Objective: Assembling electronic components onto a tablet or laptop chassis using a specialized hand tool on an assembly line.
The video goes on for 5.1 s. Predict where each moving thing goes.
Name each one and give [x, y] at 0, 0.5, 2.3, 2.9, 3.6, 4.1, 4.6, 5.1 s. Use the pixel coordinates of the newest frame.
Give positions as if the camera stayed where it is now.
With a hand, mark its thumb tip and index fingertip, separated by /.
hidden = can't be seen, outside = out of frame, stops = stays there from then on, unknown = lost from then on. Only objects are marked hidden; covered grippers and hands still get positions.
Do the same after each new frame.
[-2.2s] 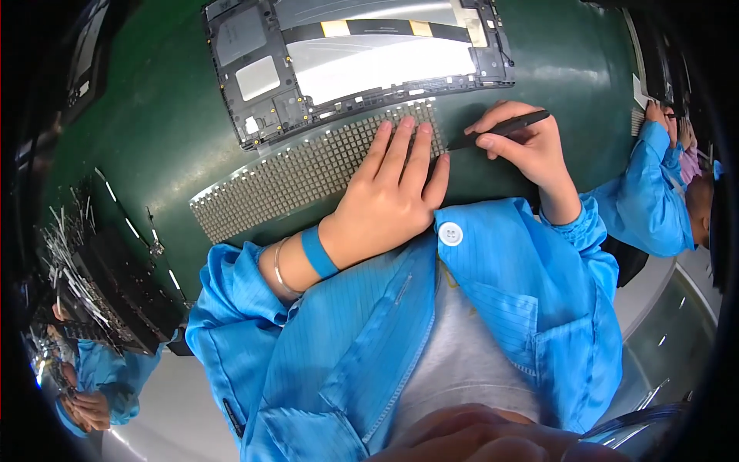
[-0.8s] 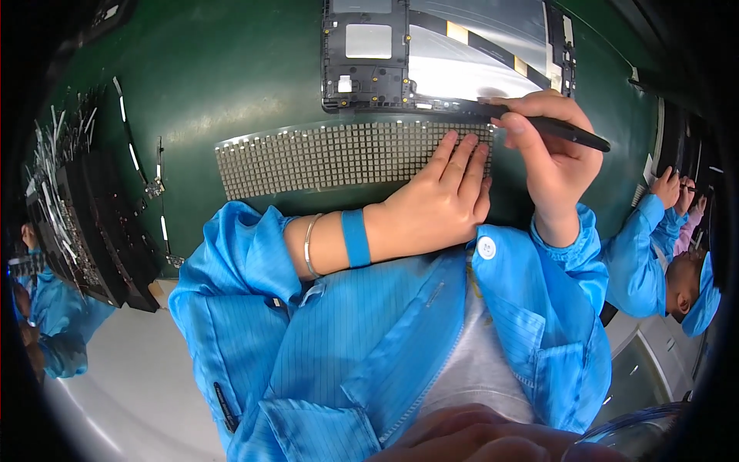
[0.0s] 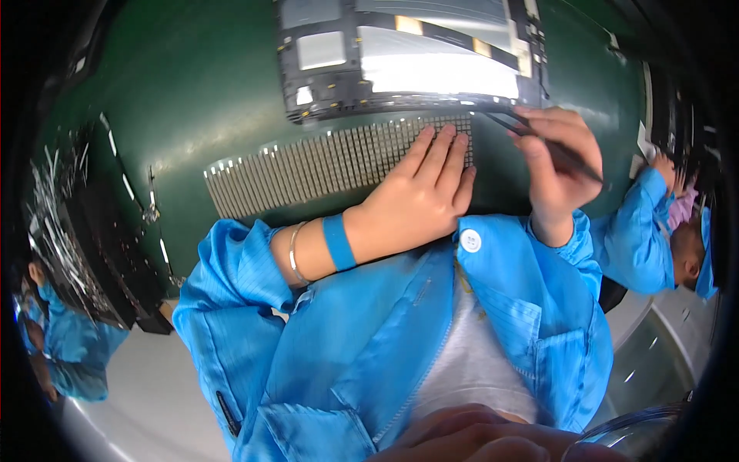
black tweezers: [545, 144] [527, 144] [564, 123] [530, 151] [540, 157] [575, 130] [575, 132] [585, 158]
right hand: [512, 138]/[530, 121] [506, 147]/[507, 133] [538, 122]/[541, 104] [510, 156]/[509, 141] [522, 159]/[524, 148] [560, 128]/[561, 114] [560, 128]/[562, 116] [553, 151]/[561, 137]

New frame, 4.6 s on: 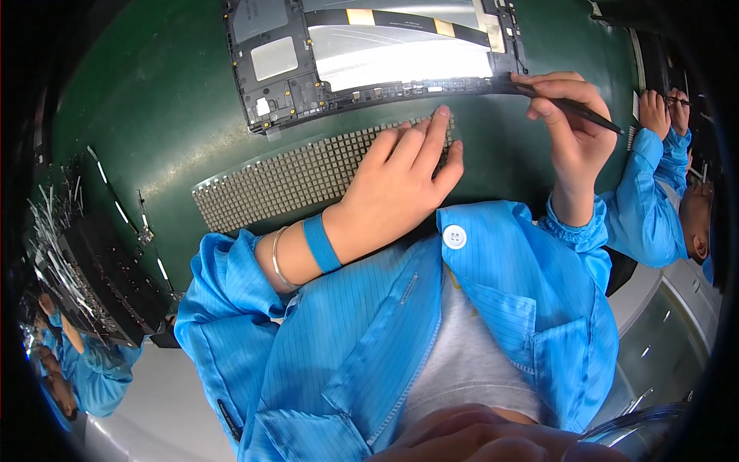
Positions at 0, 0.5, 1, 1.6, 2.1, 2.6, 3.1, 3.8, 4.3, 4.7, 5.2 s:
black tweezers: [554, 102] [569, 128] [508, 129] [508, 132] [526, 24] outside outside outside outside outside outside
tablet chassis with silver plate: [376, 42] [376, 42] [376, 42] [376, 42] [376, 42] [376, 42] [376, 42] [382, 23] outside outside outside
tablet chassis with silver plate: hidden hidden hidden hidden hidden hidden hidden hidden [326, 70] [326, 70] [375, 33]
right hand: [537, 100]/[537, 86] [534, 125]/[540, 109] [488, 134]/[485, 123] [485, 138]/[484, 127] [497, 23]/[487, 12] outside outside outside outside unknown

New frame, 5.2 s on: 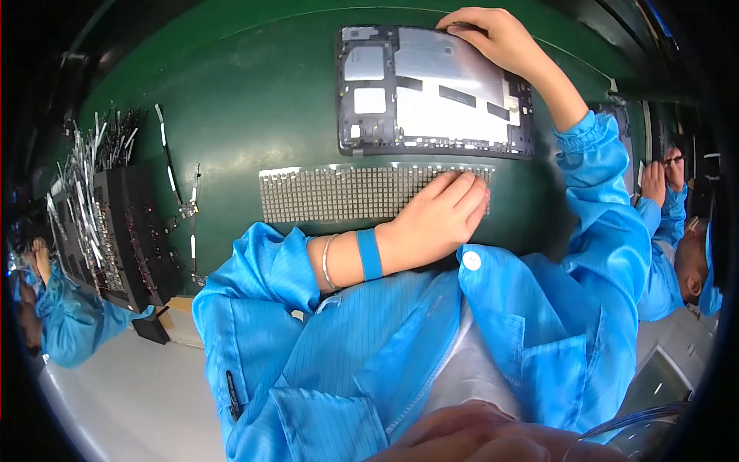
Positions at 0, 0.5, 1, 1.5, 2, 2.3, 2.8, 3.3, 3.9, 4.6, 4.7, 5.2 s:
black tweezers: [464, 27] [554, 165] [527, 187] [527, 190] [531, 164] [481, 148] [481, 151] [532, 184] [530, 193] [536, 194] [535, 196] [531, 200]
tablet chassis with silver plate: [436, 92] [431, 110] stops
left hand: [468, 214]/[484, 191] [462, 218]/[480, 197] [464, 227]/[483, 208] [465, 223]/[482, 205] [464, 223]/[483, 203] [469, 225]/[475, 209] [470, 229]/[478, 212] [466, 225]/[483, 208] [465, 223]/[482, 209] [467, 232]/[488, 211] [467, 231]/[486, 211] unknown
right hand: [456, 25]/[445, 22] [556, 163]/[538, 151] [514, 189]/[511, 182] [511, 195]/[511, 187] [504, 167]/[504, 152] [454, 153]/[453, 145] [460, 159]/[460, 145] [517, 190]/[516, 181] [513, 200]/[512, 192] [521, 199]/[523, 191] [521, 200]/[523, 192] [516, 207]/[517, 193]

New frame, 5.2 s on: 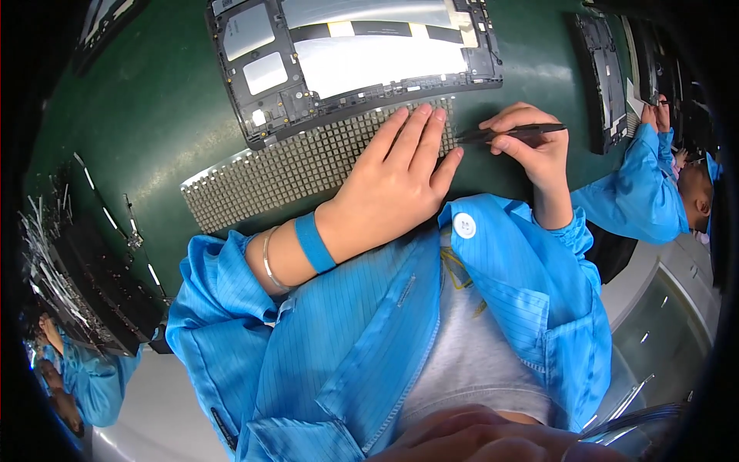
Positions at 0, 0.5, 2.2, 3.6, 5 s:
black tweezers: [512, 132] [515, 136] hidden [493, 115] [471, 64]

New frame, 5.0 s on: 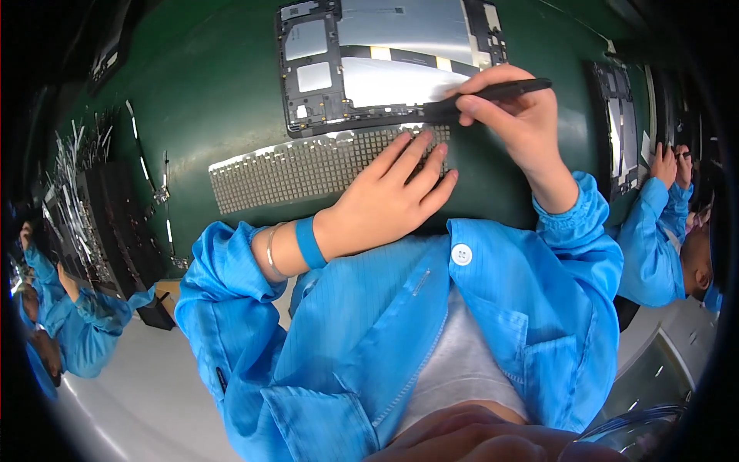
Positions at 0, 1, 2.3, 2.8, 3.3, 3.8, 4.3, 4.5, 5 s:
black tweezers: [485, 96] [455, 96] [502, 170] [521, 105] [519, 106] [517, 147] [495, 158] [495, 162] outside
left hand: [427, 199]/[453, 175] [432, 200]/[450, 176] [423, 199]/[440, 188] [424, 199]/[435, 191] unknown
right hand: [464, 107]/[462, 91] [434, 106]/[430, 91] [477, 178]/[478, 168] [502, 108]/[500, 94] [499, 109]/[494, 97] [493, 155]/[493, 139] [473, 167]/[472, 154] [473, 171]/[471, 159] outside

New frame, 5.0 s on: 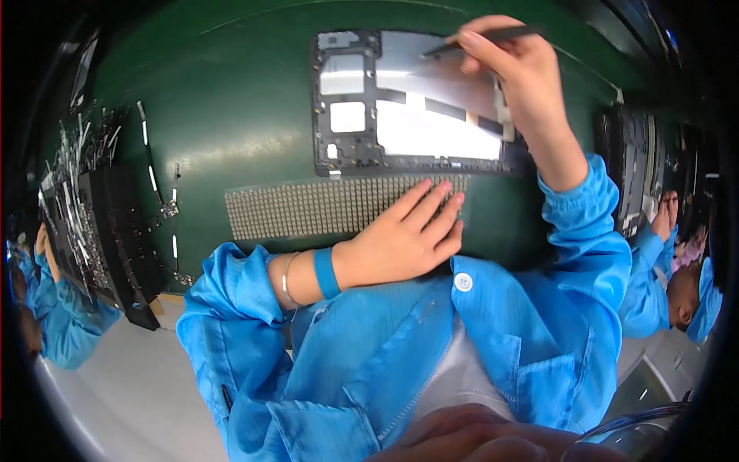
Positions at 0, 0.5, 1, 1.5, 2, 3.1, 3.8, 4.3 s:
black tweezers: [483, 39] [448, 4] [440, 25] [474, 27] hidden [625, 148] outside outside
tablet chassis with silver plate: [418, 106] [418, 106] [418, 106] [432, 95] outside outside stops
stack of tablet chassis: [626, 167] [626, 167] [626, 167] hidden hidden [580, 138] [441, 63] [438, 69]
left hand: [443, 242]/[450, 226] [452, 239]/[459, 226] [450, 239]/[457, 227] [446, 230]/[467, 203] [458, 227]/[477, 199] [434, 230]/[463, 207] [438, 253]/[467, 235] [440, 248]/[470, 230]
right hand: [470, 42]/[464, 36] [414, 14]/[413, 11] [410, 31]/[409, 23] [462, 50]/[466, 40] outside [613, 147]/[616, 145] [452, 34]/[460, 11] [448, 33]/[447, 9]

